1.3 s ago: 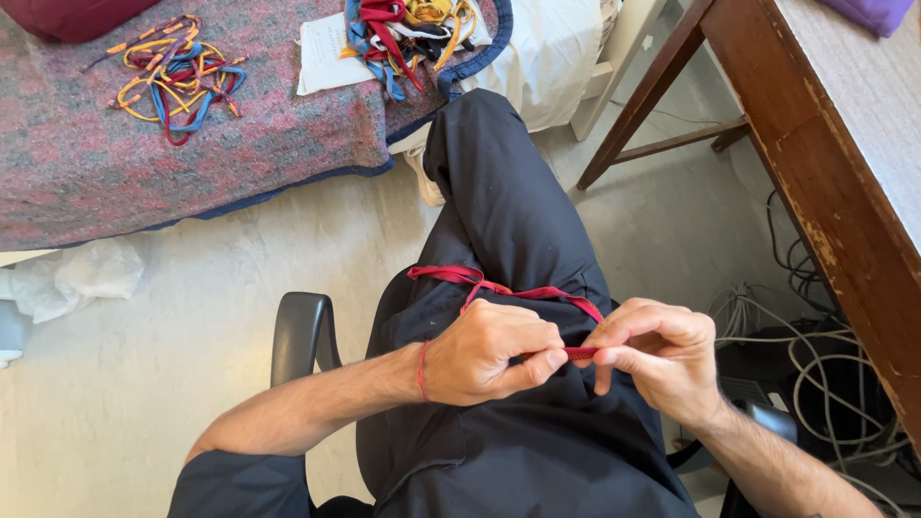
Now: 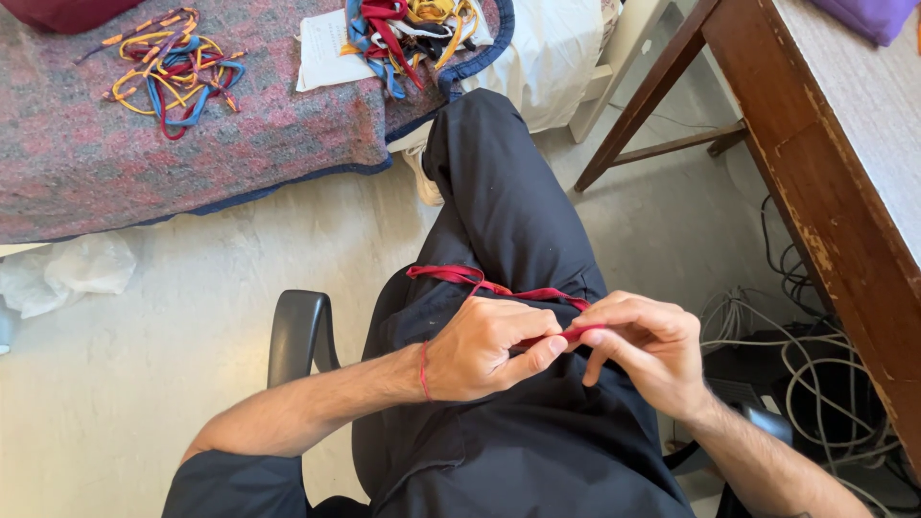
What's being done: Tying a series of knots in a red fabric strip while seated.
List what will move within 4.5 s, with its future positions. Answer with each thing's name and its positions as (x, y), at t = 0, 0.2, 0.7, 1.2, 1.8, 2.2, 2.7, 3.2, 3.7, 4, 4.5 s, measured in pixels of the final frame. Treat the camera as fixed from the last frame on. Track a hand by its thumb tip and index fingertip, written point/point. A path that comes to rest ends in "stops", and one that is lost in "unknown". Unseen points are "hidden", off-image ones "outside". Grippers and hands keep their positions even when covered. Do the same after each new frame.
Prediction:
red fabric strip: (571, 334) (565, 319) (595, 267) (535, 273) (549, 312) (549, 316) (551, 321) (549, 332) (546, 306) stops
left hand: (559, 342)/(538, 354) (554, 330)/(573, 322) (499, 268)/(516, 262) (503, 273)/(503, 271) (542, 314)/(541, 307) (538, 319)/(537, 309) (539, 322)/(540, 312) (547, 346)/(546, 333) (541, 323)/(540, 298) (533, 312)/(534, 296) (529, 311)/(522, 287)
right hand: (586, 334)/(576, 328) (623, 305)/(606, 300) (867, 245)/(849, 243) (773, 238)/(813, 211) (567, 321)/(554, 319) (577, 332)/(562, 323) (568, 331)/(557, 308) (550, 345)/(542, 320) (563, 324)/(559, 306) (576, 312)/(570, 301) (566, 325)/(549, 307)

